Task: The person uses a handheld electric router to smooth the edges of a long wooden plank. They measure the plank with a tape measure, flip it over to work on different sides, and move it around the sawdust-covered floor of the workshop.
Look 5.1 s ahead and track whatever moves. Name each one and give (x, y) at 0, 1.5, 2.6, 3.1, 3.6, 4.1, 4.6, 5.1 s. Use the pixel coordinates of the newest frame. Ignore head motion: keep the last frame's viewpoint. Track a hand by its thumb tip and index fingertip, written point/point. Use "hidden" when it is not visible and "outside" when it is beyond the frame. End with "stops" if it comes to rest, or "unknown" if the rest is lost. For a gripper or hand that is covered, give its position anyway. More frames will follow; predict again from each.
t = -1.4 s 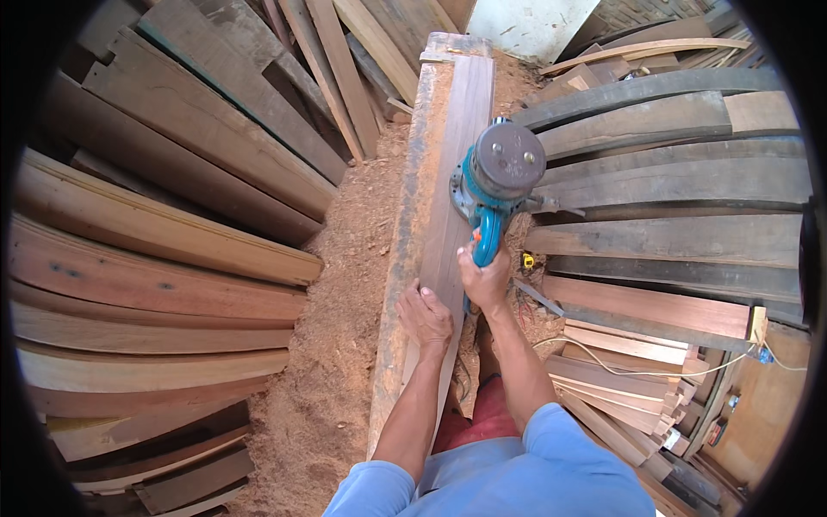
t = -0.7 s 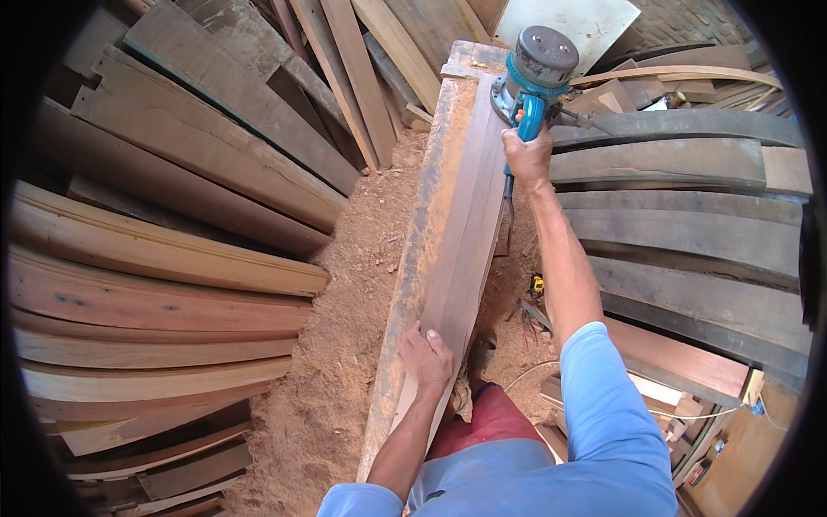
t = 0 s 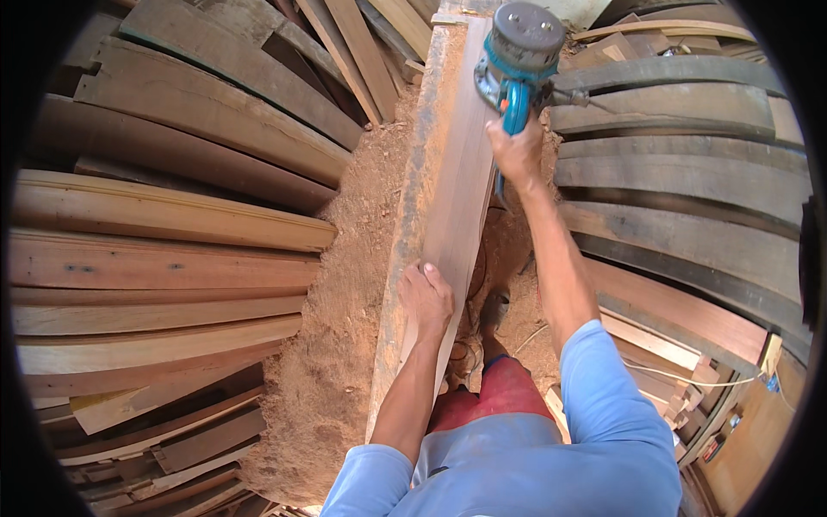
teal and grey electric router: (519, 59) (506, 174) (480, 299) (490, 253) (519, 79) (505, 192) (464, 350) (470, 325)
left hand: (430, 267)/(419, 265) (420, 333)/(409, 329) (417, 330)/(409, 328) (418, 331)/(409, 327) (417, 334)/(407, 329) (416, 332)/(409, 332) (399, 373)/(398, 372) (403, 378)/(400, 375)
right hand: (495, 122)/(505, 104) (468, 241)/(481, 223) (439, 356)/(452, 345) (448, 315)/(461, 304) (489, 133)/(500, 113) (468, 265)/(483, 244) (429, 400)/(441, 388) (430, 375)/(441, 367)

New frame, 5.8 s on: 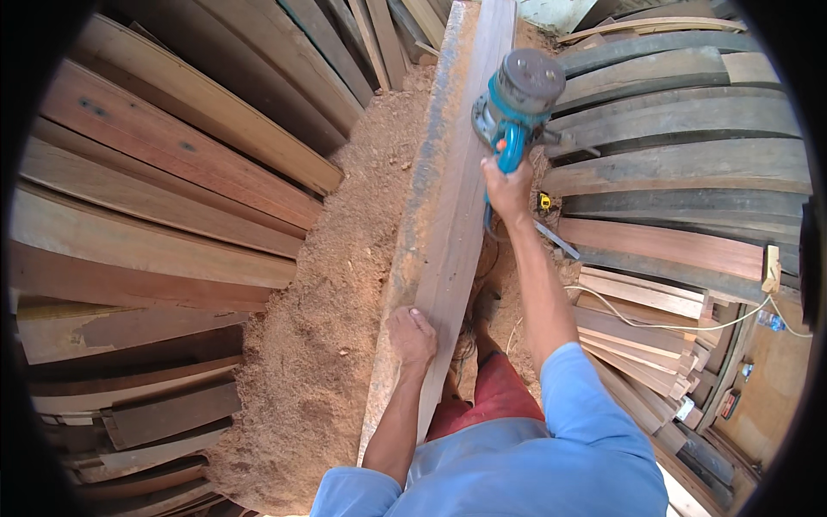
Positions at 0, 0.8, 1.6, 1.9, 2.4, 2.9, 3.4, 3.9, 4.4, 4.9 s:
teal and grey electric router: (519, 103) (527, 85) (495, 285) (501, 256) (507, 205) (513, 160) (470, 349) (478, 315) (491, 272) (508, 169)
left hand: (416, 312)/(412, 311) (458, 368)/(414, 335) (427, 343)/(412, 334) (427, 343)/(413, 333) (426, 344)/(411, 334) (423, 337)/(410, 330) (417, 336)/(401, 325) (420, 338)/(404, 328) stops
right hand: (486, 161)/(497, 144) (500, 135)/(511, 117) (452, 353)/(465, 338) (457, 325)/(470, 312) (471, 272)/(481, 261) (480, 224)/(492, 200) (438, 407)/(450, 395) (436, 379)/(449, 364) (448, 343)/(460, 331) (472, 232)/(485, 210)

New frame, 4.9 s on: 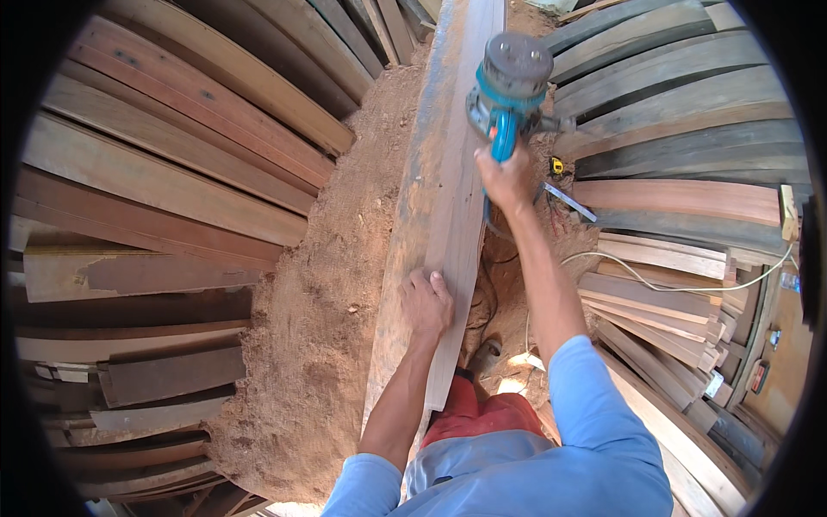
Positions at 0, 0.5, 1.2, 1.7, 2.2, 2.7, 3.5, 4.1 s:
teal and grey electric router: (509, 90) (509, 91) (479, 339) (489, 296) (495, 270) (502, 237) (518, 107) (485, 331)
left hand: (435, 276)/(421, 273) (435, 271)/(418, 268) (414, 338)/(410, 321) (417, 338)/(412, 320) (417, 339)/(413, 320) (417, 340)/(412, 321) (415, 343)/(410, 326) (416, 334)/(413, 317)
right hand: (481, 152)/(492, 133) (484, 149)/(494, 133) (441, 399)/(453, 389) (443, 364)/(455, 353) (451, 339)/(463, 326) (458, 309)/(470, 294) (485, 165)/(498, 142) (446, 396)/(457, 384)

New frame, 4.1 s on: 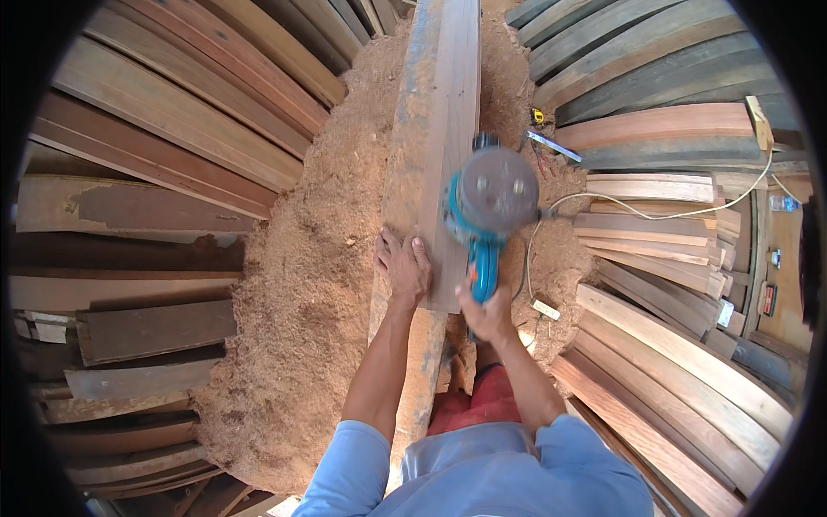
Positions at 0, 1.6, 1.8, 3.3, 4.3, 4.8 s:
teal and grey electric router: (491, 207) (490, 64) (487, 45) (474, 284) (490, 160) (489, 98)
left hand: (418, 242)/(413, 231) (419, 248)/(412, 235) (418, 248)/(412, 235) (410, 282)/(411, 260) (411, 287)/(411, 265) (408, 289)/(409, 268)
right hand: (460, 290)/(470, 274) (467, 118)/(477, 104) (467, 96)/(475, 84) (435, 356)/(446, 339) (454, 240)/(464, 225) (460, 169)/(469, 153)

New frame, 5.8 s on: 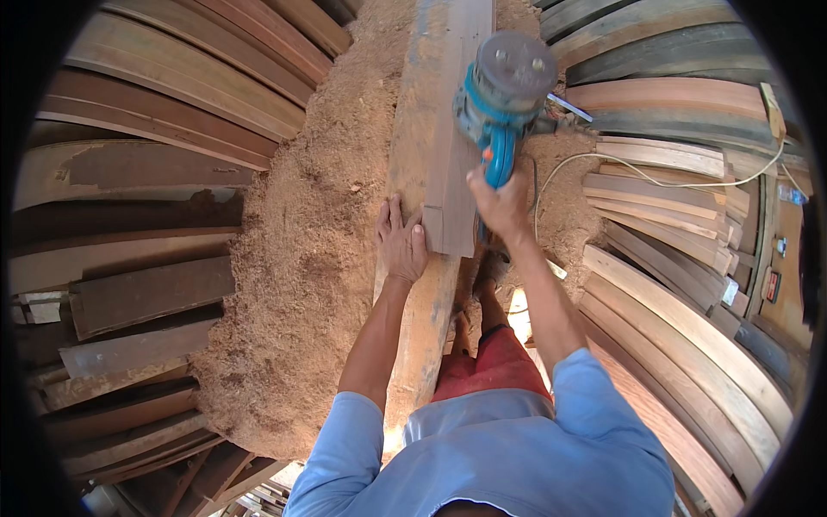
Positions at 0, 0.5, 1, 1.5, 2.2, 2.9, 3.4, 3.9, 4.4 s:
teal and grey electric router: (505, 98) (480, 275) (491, 224) (504, 80) (475, 270) (507, 50) (494, 156) (519, 285) (548, 260)
right hand: (473, 175)/(484, 156) (440, 344)/(451, 333) (446, 301)/(459, 286) (474, 151)/(485, 136) (437, 339)/(449, 329) (474, 119)/(486, 99) (456, 239)/(470, 215) (489, 364)/(503, 337) (519, 329)/(531, 308)

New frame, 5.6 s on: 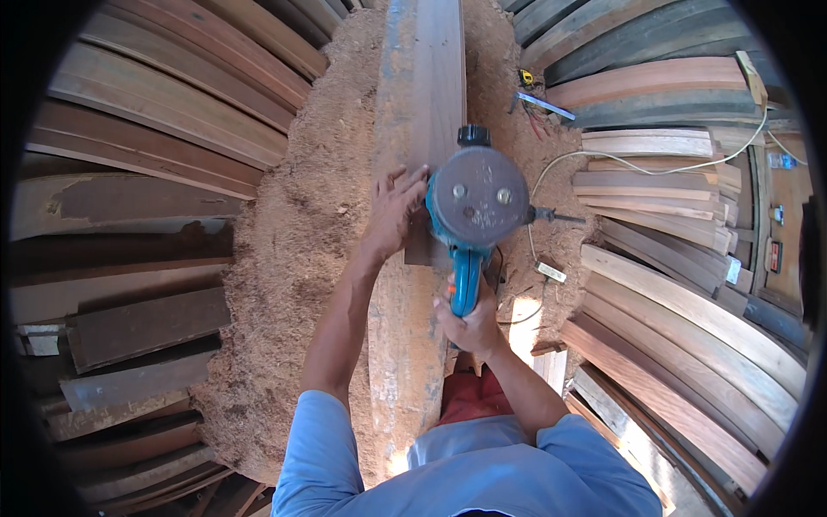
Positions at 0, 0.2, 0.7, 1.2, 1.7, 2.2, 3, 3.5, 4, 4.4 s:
teal and grey electric router: (474, 211) (471, 150) (469, 96) (462, 289) (469, 182) (470, 87) (462, 15) outside outside outside
left hand: (425, 212)/(427, 192) (417, 168)/(411, 144) (403, 208)/(384, 181) (389, 226)/(386, 213) (407, 207)/(409, 212) (411, 218)/(404, 219) (412, 232)/(407, 231) (415, 233)/(410, 238) (391, 16)/(383, 24) outside/(412, 5)
right hand: (438, 301)/(451, 282) (440, 244)/(450, 224) (447, 180)/(454, 157) (430, 366)/(440, 354) (438, 270)/(450, 254) (442, 169)/(453, 152) (443, 76)/(451, 60) (444, 45)/(451, 33) outside outside

